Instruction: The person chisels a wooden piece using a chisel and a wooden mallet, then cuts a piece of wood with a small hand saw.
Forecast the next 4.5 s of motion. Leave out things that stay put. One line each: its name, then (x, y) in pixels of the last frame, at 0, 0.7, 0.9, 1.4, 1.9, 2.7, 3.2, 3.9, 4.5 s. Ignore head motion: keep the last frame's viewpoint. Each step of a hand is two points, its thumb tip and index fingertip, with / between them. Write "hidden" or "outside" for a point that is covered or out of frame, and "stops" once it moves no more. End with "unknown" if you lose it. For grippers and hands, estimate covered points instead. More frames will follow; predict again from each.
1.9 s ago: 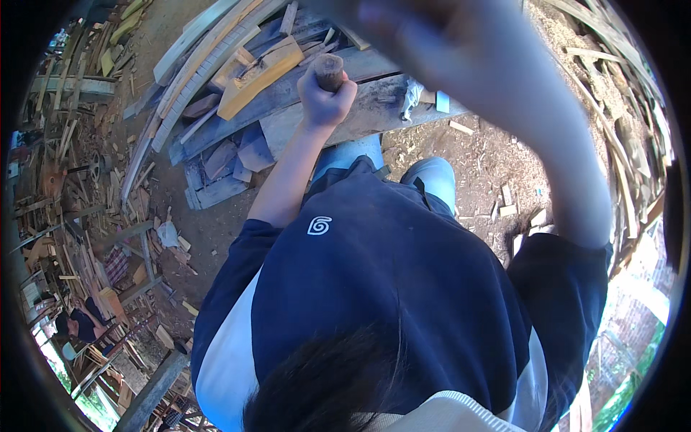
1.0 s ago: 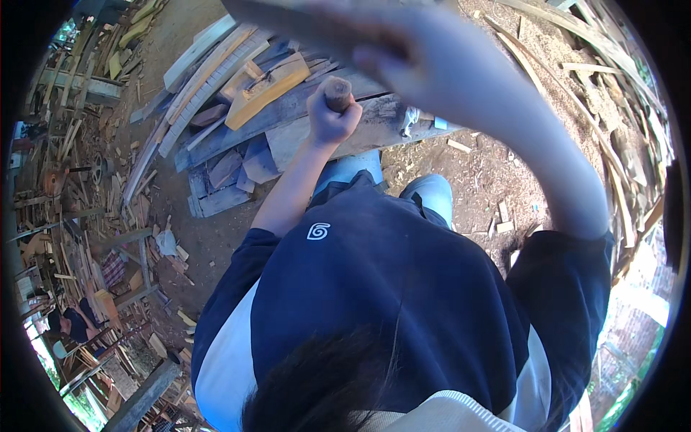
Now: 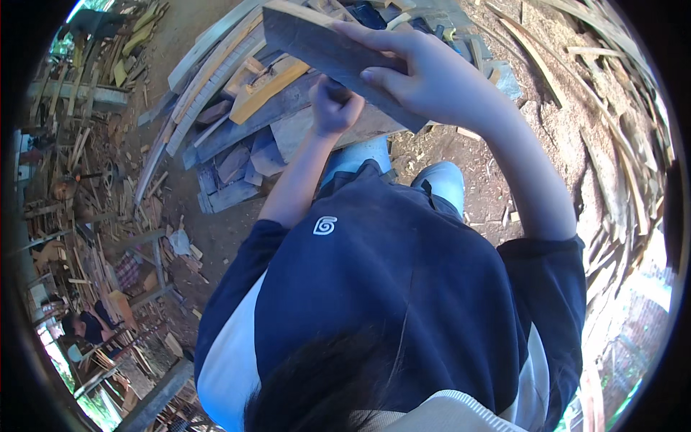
wooden-handled chisel: (337, 91) (297, 145) (291, 145) (271, 131) (293, 105) (322, 112) stops
rectangular wooden mallet block: (337, 63) (388, 92) (377, 83) stops
small brown wooden strip: hidden hidden hidden (348, 117) (360, 115) (367, 145) (371, 166) hidden hidden
left hand: (358, 89)/(353, 76) (308, 150)/(295, 138) (289, 159)/(280, 143) (254, 140)/(250, 135) (291, 110)/(302, 109) (370, 153)/(360, 165) (370, 152)/(362, 168) (353, 138)/(352, 166) (403, 170)/(416, 150)
right hand: (374, 79)/(338, 29) (396, 107)/(404, 80) (394, 98)/(408, 75) (366, 128)/(357, 110) (372, 125)/(375, 113) (371, 179)/(369, 178) (362, 176)/(362, 182) (363, 190)/(361, 186) (414, 151)/(400, 153)

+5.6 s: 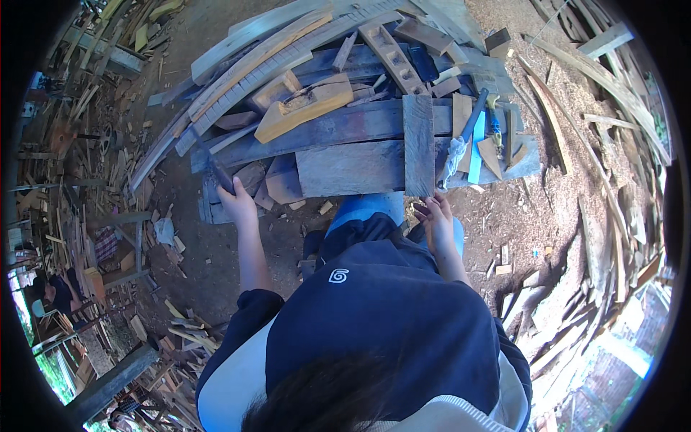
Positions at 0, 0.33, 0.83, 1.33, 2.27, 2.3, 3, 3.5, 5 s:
wooden-handled chisel: (222, 177) (247, 186) (259, 172) (246, 186) hidden hidden hidden hidden hidden
rectangular wooden mallet block: (419, 145) (420, 143) (401, 122) (400, 125) (454, 181) (449, 182) (341, 152) (317, 124) (313, 130)
yellowish hollowed wooden block with pointed end: (304, 107) (304, 107) (304, 107) (304, 107) (397, 123) (396, 126) (422, 148) stops
small hand saw with cloth-wrapped handle: (462, 139) (462, 139) (462, 139) (462, 139) (462, 139) (462, 139) (467, 135) (470, 138) (439, 132)
small brown wooden strip: (422, 210) (422, 203) (445, 175) hidden hidden hidden hidden hidden (404, 115)
left hand: (236, 178)/(223, 181) (265, 185)/(254, 191) (284, 179)/(272, 179) (299, 158)/(273, 147) (386, 168)/(365, 141) (388, 171)/(369, 144) (339, 143)/(339, 142) (320, 133)/(298, 122) (391, 130)/(390, 112)
right hand: (431, 199)/(430, 192) (431, 193)/(430, 191) (454, 139)/(449, 132) (450, 115)/(443, 113) (497, 210)/(492, 203) (489, 209)/(483, 203) (439, 175)/(450, 168) (450, 168)/(466, 166) (416, 184)/(427, 175)

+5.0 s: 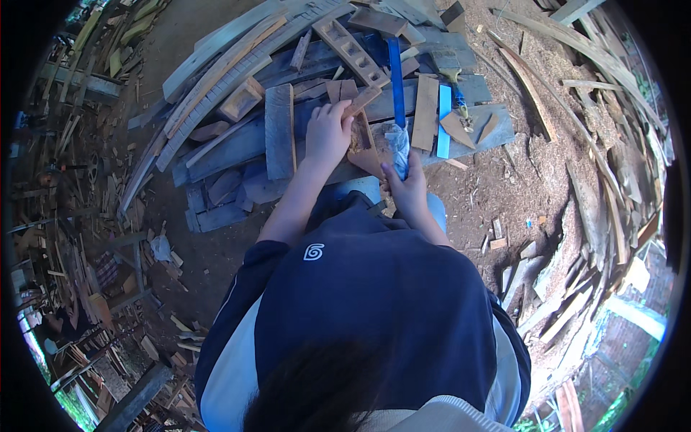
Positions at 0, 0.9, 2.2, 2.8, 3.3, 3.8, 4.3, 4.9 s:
small hand saw with cloth-wrapped handle: (398, 113) (395, 140) (376, 107) (383, 121) (393, 142) (374, 108) (390, 134) (385, 133)
left hand: (350, 119)/(346, 102) (350, 83)/(343, 86) (350, 82)/(346, 82) (350, 84)/(343, 82) (351, 86)/(345, 84) (350, 83)/(334, 70) stops
right hand: (382, 168)/(393, 157) (410, 189)/(417, 176) (389, 148)/(393, 139) (395, 162)/(399, 150) (409, 193)/(412, 177) (386, 147)/(387, 132) (408, 181)/(406, 165) (398, 183)/(397, 164)

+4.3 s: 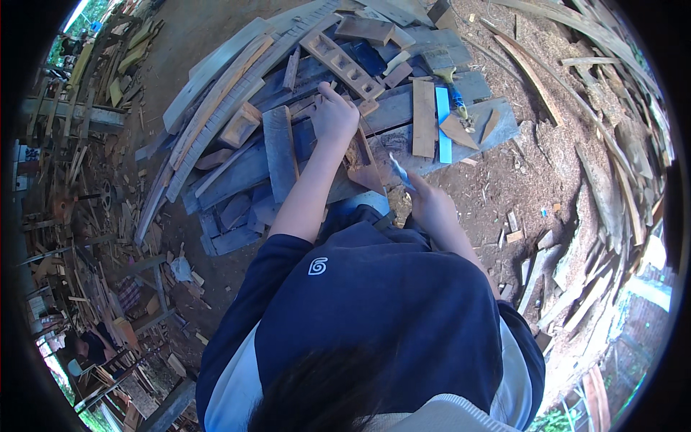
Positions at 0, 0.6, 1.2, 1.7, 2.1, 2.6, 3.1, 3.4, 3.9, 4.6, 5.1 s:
small hand saw with cloth-wrapped handle: (387, 149) (381, 148) (373, 149) (368, 134) (372, 143) (372, 147) (365, 118) (375, 150) (369, 119) (364, 125) (375, 151)
right hand: (412, 192)/(408, 176) (402, 195)/(399, 176) (387, 194)/(389, 176) (387, 176)/(386, 160) (391, 188)/(390, 172) (392, 194)/(391, 177) (389, 151)/(385, 135) (396, 197)/(393, 180) (391, 153)/(388, 138) (383, 161)/(382, 144) (390, 200)/(393, 184)

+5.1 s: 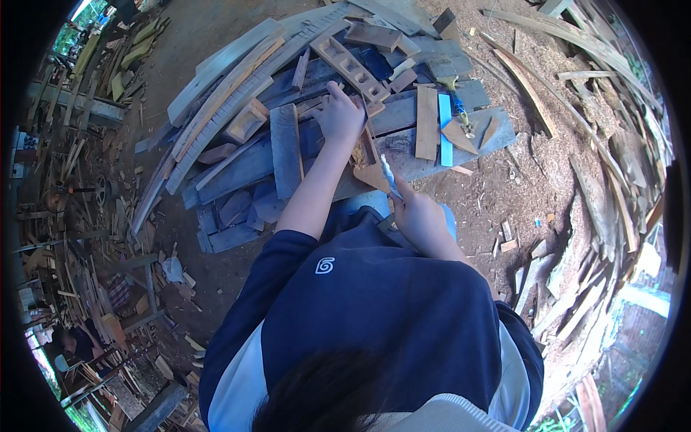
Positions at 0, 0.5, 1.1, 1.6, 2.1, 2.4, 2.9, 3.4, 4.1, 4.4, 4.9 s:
small hand saw with cloth-wrapped handle: (380, 150) (380, 127) (378, 120) (381, 157) (381, 149) (386, 161) (375, 118) (400, 166) (398, 156) (385, 135) (390, 146)
right hand: (393, 198)/(397, 183) (397, 162)/(397, 147) (397, 153)/(396, 139) (402, 206)/(400, 185) (396, 194)/(398, 177) (401, 209)/(402, 191) (390, 151)/(392, 138) (416, 211)/(414, 195) (419, 196)/(415, 172) (407, 168)/(400, 146) (410, 187)/(404, 164)

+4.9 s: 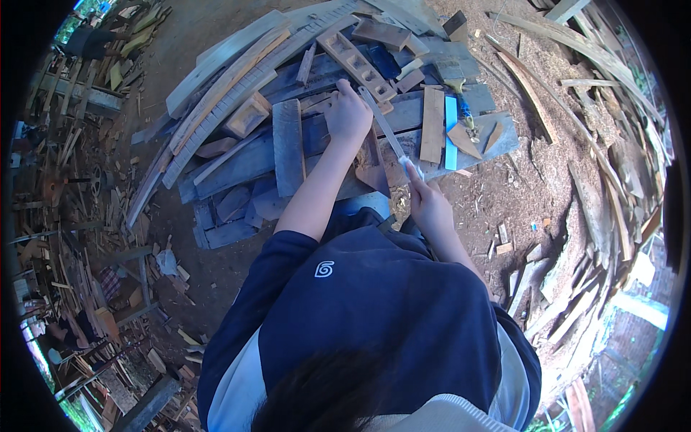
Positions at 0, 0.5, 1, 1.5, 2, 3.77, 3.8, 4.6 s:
small hand saw with cloth-wrapped handle: (395, 147) (390, 131) (384, 114) (419, 131) (397, 155) (434, 148) (434, 147) (406, 159)
small brown wooden strip: (382, 109) (384, 108) (377, 120) (381, 101) (379, 109) (366, 118) (366, 118) (384, 111)
left hand: (358, 99)/(347, 89) (359, 98)/(348, 90) (354, 97)/(340, 90) (354, 98)/(340, 90) (358, 97)/(347, 92) (380, 122)/(362, 112) (381, 127)/(361, 113) (368, 101)/(361, 92)
right hand: (414, 189)/(408, 165) (407, 170)/(403, 147) (398, 147)/(393, 125) (432, 167)/(428, 148) (413, 195)/(411, 173) (445, 191)/(448, 172) (445, 193)/(448, 174) (420, 197)/(419, 181)

